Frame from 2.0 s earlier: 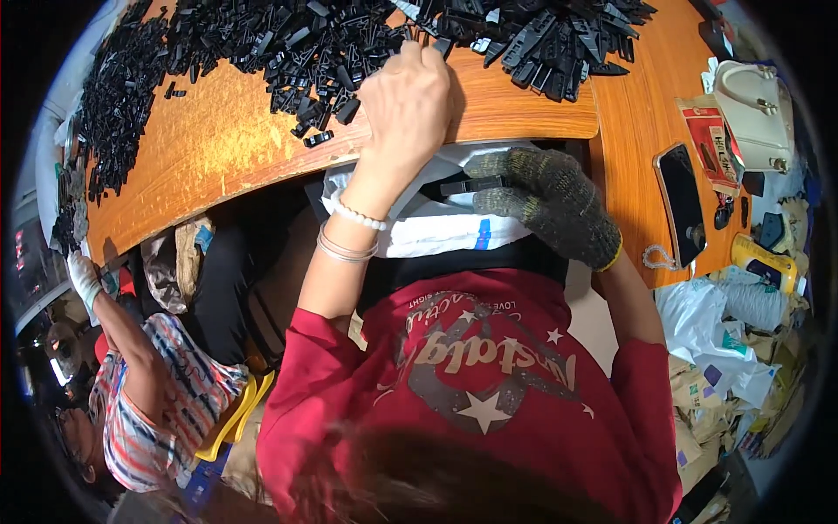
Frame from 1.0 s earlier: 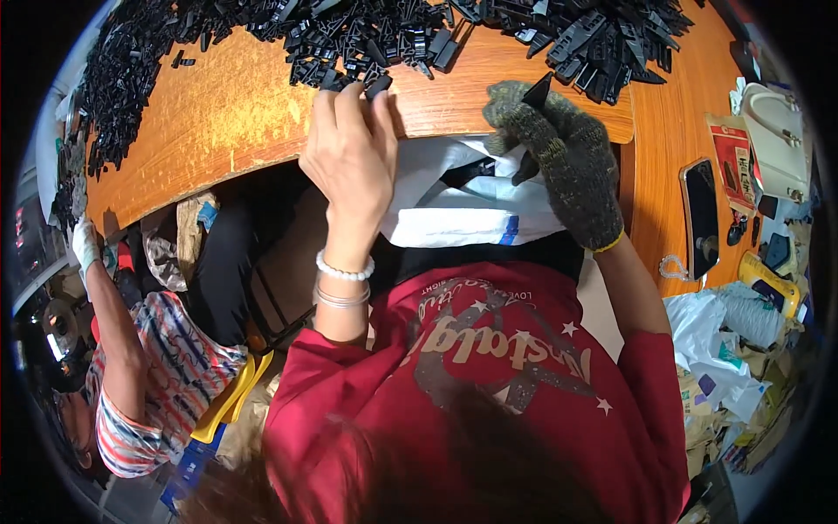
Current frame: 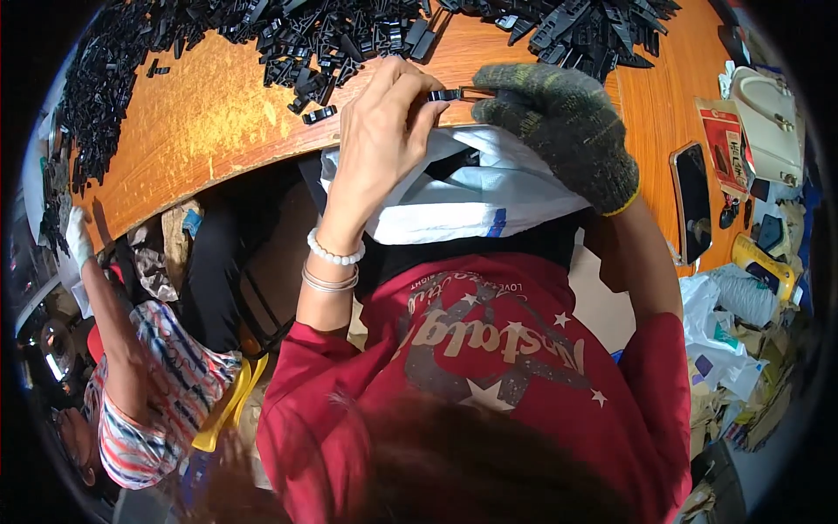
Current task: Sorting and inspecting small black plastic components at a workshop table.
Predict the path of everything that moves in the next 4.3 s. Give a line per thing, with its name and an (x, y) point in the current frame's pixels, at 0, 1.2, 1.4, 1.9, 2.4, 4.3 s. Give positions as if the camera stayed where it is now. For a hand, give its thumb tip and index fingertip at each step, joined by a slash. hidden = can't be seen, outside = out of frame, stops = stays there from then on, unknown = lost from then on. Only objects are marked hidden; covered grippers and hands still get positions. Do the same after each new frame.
black buckle lever with wire loop: (491, 94) (491, 101) (516, 118) (512, 140) hidden hidden
small black plastic clip: (445, 94) (445, 102) (456, 122) (484, 141) hidden hidden
black buckle lever with wire loop: (426, 45) (426, 45) (426, 45) (426, 45) (426, 45) (485, 87)
left hand: (440, 103)/(434, 91) (439, 114)/(434, 100) (440, 119)/(469, 106) (472, 137)/(471, 134) (422, 68)/(408, 62) (460, 97)/(456, 84)
right hand: (491, 113)/(490, 86) (500, 120)/(494, 89) (532, 138)/(509, 92) (522, 159)/(497, 115) (520, 181)/(503, 158) (513, 116)/(483, 76)

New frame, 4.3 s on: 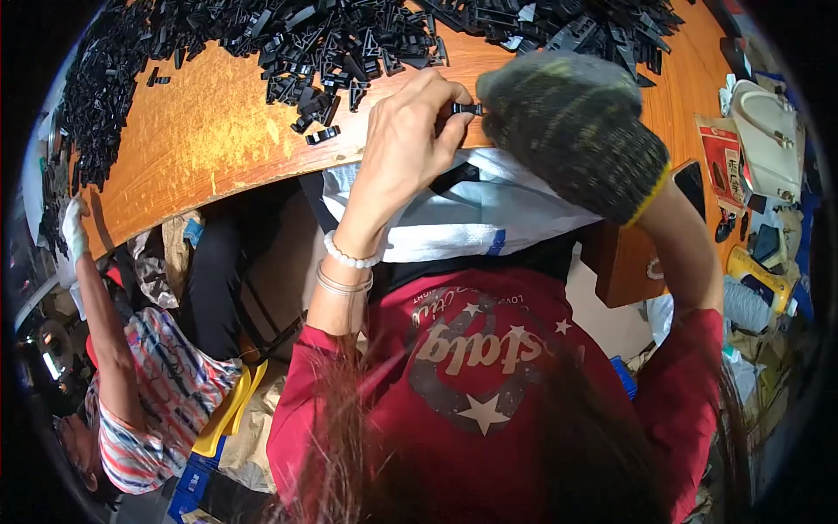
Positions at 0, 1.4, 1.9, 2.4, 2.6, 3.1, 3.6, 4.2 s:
black buckle lever with wire loop: (491, 110) (532, 153) hidden hidden hidden hidden hidden hidden
small black plastic clip: (465, 109) (489, 152) hidden hidden hidden hidden hidden hidden
black buckle lever with wire loop: hidden hidden hidden (527, 80) (524, 87) (517, 105) (516, 104) (507, 115)
small black plastic clip: hidden hidden hidden hidden hidden (460, 88) (446, 85) (479, 111)
left hand: (465, 117)/(462, 104) (462, 142)/(487, 140) (497, 107)/(471, 95) (487, 100)/(497, 71) (474, 132)/(481, 116) (453, 99)/(448, 90) (456, 87)/(440, 79) (480, 119)/(472, 106)
right hand: (517, 139)/(489, 99) (535, 164)/(513, 127) (511, 211)/(497, 186) (545, 157)/(521, 133) (531, 134)/(505, 114) (523, 122)/(510, 103) (523, 122)/(507, 100) (513, 137)/(511, 108)

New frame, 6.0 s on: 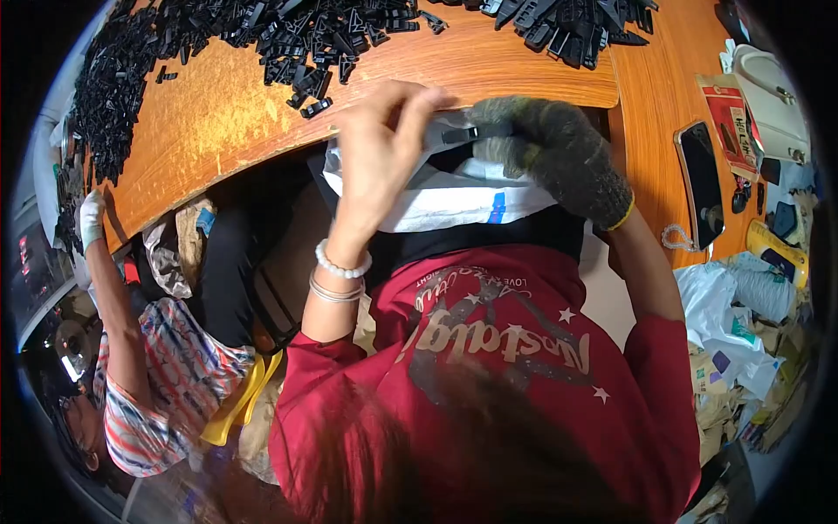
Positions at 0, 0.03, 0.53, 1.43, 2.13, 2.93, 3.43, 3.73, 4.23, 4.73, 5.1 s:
black buckle lever with wire loop: hidden hidden hidden (513, 86) (498, 80) (483, 71) (498, 113) hidden hidden hidden hidden
small black plastic clip: hidden hidden hidden hidden (468, 76) (452, 70) (470, 114) hidden hidden hidden hidden
black buckle lever with wire loop: hidden hidden hidden hidden hidden hidden hidden hidden (491, 27) (463, 62) (509, 59)
left hand: (433, 91)/(433, 99) (418, 81)/(421, 92) (512, 28)/(486, 26) (462, 30)/(442, 26) (463, 85)/(463, 71) (449, 78)/(446, 64) (464, 108)/(470, 109) (486, 99)/(464, 102) (493, 46)/(461, 54) (444, 60)/(444, 80) (402, 42)/(397, 29)
right hand: (497, 154)/(484, 116) (495, 158)/(483, 119) (540, 129)/(525, 112) (517, 104)/(511, 68) (501, 104)/(486, 71) (499, 103)/(489, 62) (501, 149)/(480, 108) (506, 176)/(492, 143) (528, 108)/(511, 98) (500, 101)/(474, 63) (504, 98)/(487, 76)

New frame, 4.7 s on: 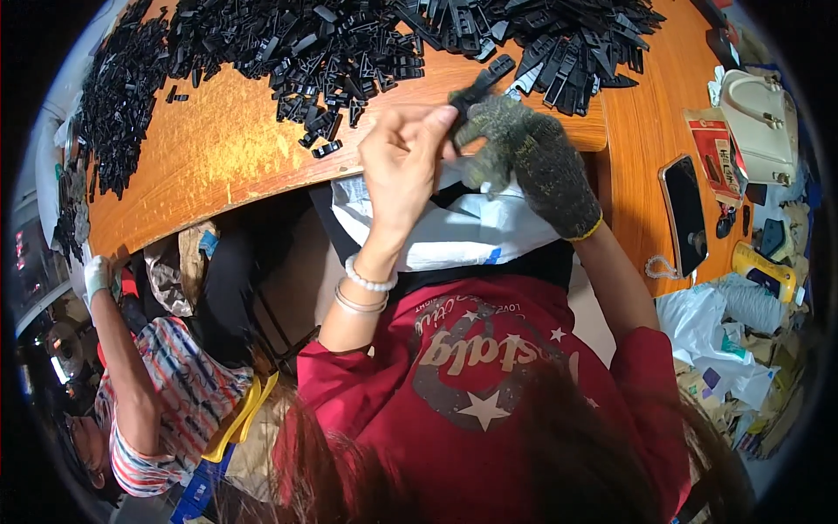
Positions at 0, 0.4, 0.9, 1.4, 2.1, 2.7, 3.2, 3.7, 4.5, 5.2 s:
black buckle lever with wire loop: (461, 110) (504, 107) (496, 131) (476, 136) (498, 158) (479, 184) hidden hidden hidden hidden
small black plastic clip: hidden (412, 75) (464, 130) (460, 136) (444, 159) (446, 187) hidden hidden hidden hidden
black buckle lever with wire loop: (492, 75) (492, 75) (492, 75) (492, 75) (492, 75) (492, 75) (475, 94) (513, 132) (488, 120) (476, 116)
small black plastic clip: hidden hidden hidden hidden hidden hidden hidden (421, 69) (459, 118) (449, 115)
left hand: (443, 108)/(442, 126) (404, 87)/(400, 74) (452, 136)/(448, 124) (457, 143)/(456, 130) (421, 139)/(440, 129) (461, 146)/(440, 153) (456, 113)/(441, 116) (414, 76)/(415, 58) (456, 125)/(451, 113) (454, 135)/(457, 114)
right hand: (494, 147)/(471, 111) (498, 146)/(482, 123) (503, 145)/(500, 120) (481, 147)/(486, 133) (508, 172)/(493, 137) (489, 204)/(478, 173) (499, 171)/(496, 132) (506, 155)/(498, 126) (504, 131)/(494, 108) (486, 140)/(486, 125)

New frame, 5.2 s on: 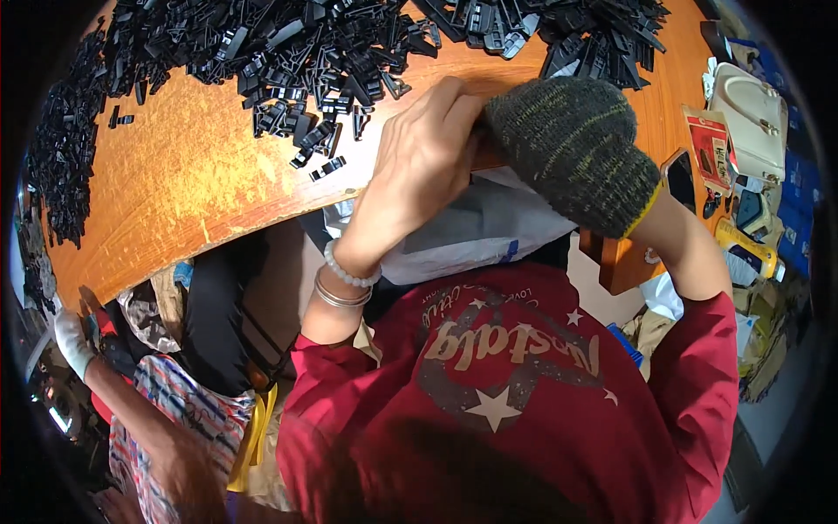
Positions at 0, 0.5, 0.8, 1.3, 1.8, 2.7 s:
black buckle lever with wire loop: (504, 122) (494, 118) (539, 174) hidden hidden hidden
small black plastic clip: (467, 116) (459, 114) (484, 168) hidden hidden hidden
black buckle lever with wire loop: (541, 83) (541, 83) (541, 83) (541, 83) (540, 116) (516, 102)
left hand: (470, 137)/(477, 116) (457, 128)/(455, 110) (466, 161)/(486, 147) (510, 129)/(485, 116) (524, 150)/(509, 146) (391, 55)/(392, 46)
right hand: (511, 148)/(511, 130) (510, 145)/(504, 111) (531, 191)/(517, 148) (508, 223)/(503, 192) (569, 169)/(540, 140) (540, 151)/(518, 124)

